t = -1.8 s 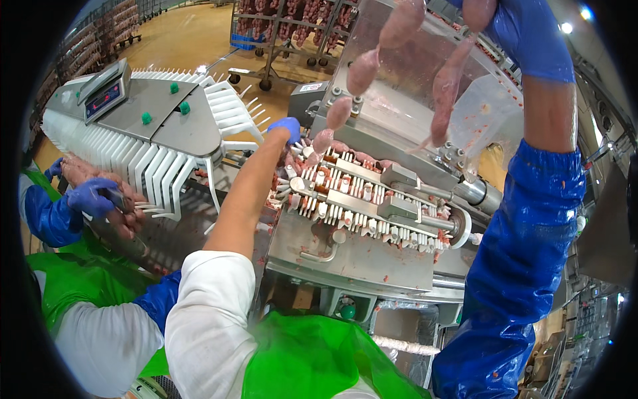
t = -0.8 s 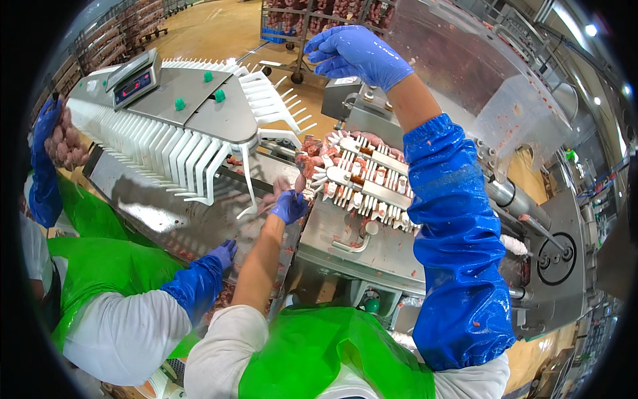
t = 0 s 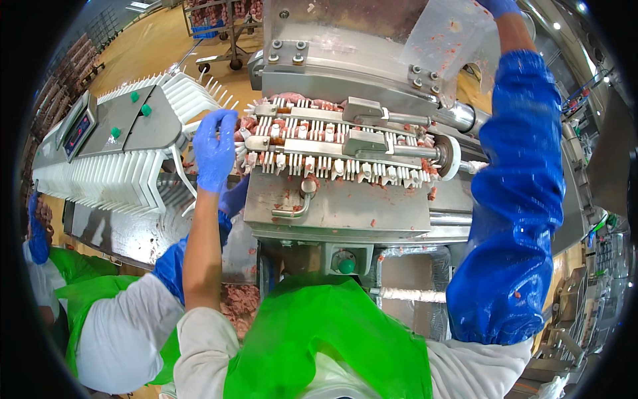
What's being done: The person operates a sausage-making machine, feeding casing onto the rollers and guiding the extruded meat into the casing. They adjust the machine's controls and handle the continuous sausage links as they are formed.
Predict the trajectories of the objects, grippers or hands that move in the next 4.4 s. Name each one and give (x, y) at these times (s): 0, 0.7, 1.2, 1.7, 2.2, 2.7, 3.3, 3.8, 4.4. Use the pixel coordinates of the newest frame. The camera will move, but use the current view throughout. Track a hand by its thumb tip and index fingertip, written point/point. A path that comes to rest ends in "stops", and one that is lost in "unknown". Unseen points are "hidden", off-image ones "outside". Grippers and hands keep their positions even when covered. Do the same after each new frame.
clear hinged machine cover: (389, 30) (348, 158) stops
left hand: (228, 117)/(230, 118) (344, 272)/(340, 268) (272, 255)/(274, 263) (241, 221)/(247, 226) (244, 223)/(248, 225) (247, 226)/(251, 220) stops
right hand: outside (364, 244)/(371, 239) (346, 277)/(347, 273) stops

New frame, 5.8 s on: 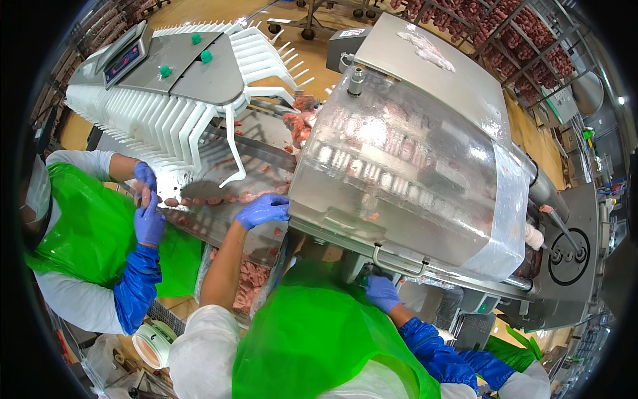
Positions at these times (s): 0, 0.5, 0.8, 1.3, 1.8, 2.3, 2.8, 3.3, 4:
metal rod carrying white casing: (439, 330) (439, 330) (439, 330) (439, 330) (439, 330) (420, 326) (499, 319) (562, 239) (518, 200)
bunched length of white casing: hidden hidden hidden hidden hidden (425, 331) (512, 311) (557, 204) (507, 187)
left hand: (286, 210)/(290, 207) (289, 214)/(291, 209) (289, 212)/(290, 207) (288, 211)/(290, 210) (276, 216)/(274, 219) (280, 261)/(277, 260) (446, 293)/(467, 278) (449, 182)/(474, 160) (429, 161)/(442, 141)
right hand: (366, 287)/(370, 284) (366, 288)/(370, 283) (366, 288)/(370, 284) (366, 287)/(370, 283) (366, 288)/(371, 287) (424, 328)/(418, 327) (515, 322)/(519, 305) (534, 221)/(534, 199) (533, 213)/(538, 197)

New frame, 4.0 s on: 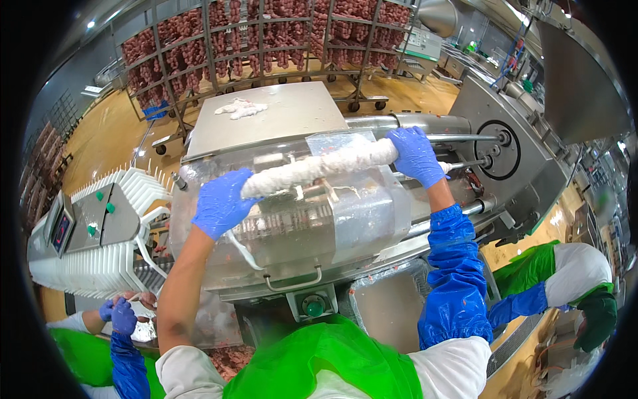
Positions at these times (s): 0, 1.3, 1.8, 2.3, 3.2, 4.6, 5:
metal rod carrying white casing: (319, 166) (319, 157) (310, 157) (308, 159) (287, 166) (304, 159) (336, 192)
bunched length of white casing: (364, 156) (362, 153) (337, 153) (355, 154) (454, 138) stops
left hand: (251, 195)/(249, 175) (235, 180)/(234, 173) (234, 181)/(233, 172) (232, 188)/(231, 175) (236, 191)/(234, 178) (231, 182)/(231, 170) (313, 197)/(325, 172)
right hand: (395, 154)/(386, 139) (417, 189)/(422, 170) (366, 154)/(355, 138) (403, 145)/(406, 136) (344, 168)/(336, 139) (359, 154)/(369, 144) (382, 188)/(391, 191)

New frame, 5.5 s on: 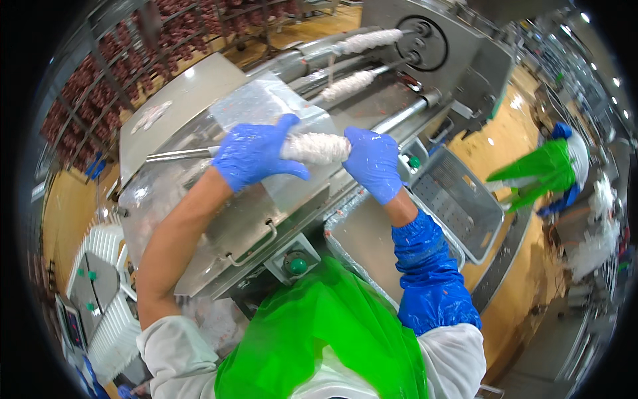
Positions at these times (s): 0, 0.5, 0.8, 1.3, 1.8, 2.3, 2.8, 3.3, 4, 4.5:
metal rod carrying white casing: (284, 150) (388, 181) (391, 231) (374, 218) stops
bunched length of white casing: (371, 41) (371, 41) (371, 41) (375, 42) (370, 49) (357, 43) stops
small sausage meat scrap: hidden hidden (329, 142) (329, 142) (329, 142) (329, 142) (329, 142) (298, 208) (263, 295) hidden
left hand: (301, 173)/(291, 122) (322, 123)/(336, 87) (295, 63)/(290, 55) (332, 62)/(325, 60) (336, 60)/(332, 63) (276, 78)/(268, 86) (184, 110)/(179, 117) (207, 253)/(213, 255) (239, 283)/(255, 295) (298, 260)/(297, 256)
right hand: (345, 148)/(348, 142) (374, 223)/(377, 228) (357, 242)/(353, 254) (380, 227)/(393, 239) (393, 25)/(398, 32) (381, 58)/(383, 59) (324, 163)/(327, 132) (333, 201)/(331, 195) (308, 227)/(304, 228) (426, 155)/(429, 149)

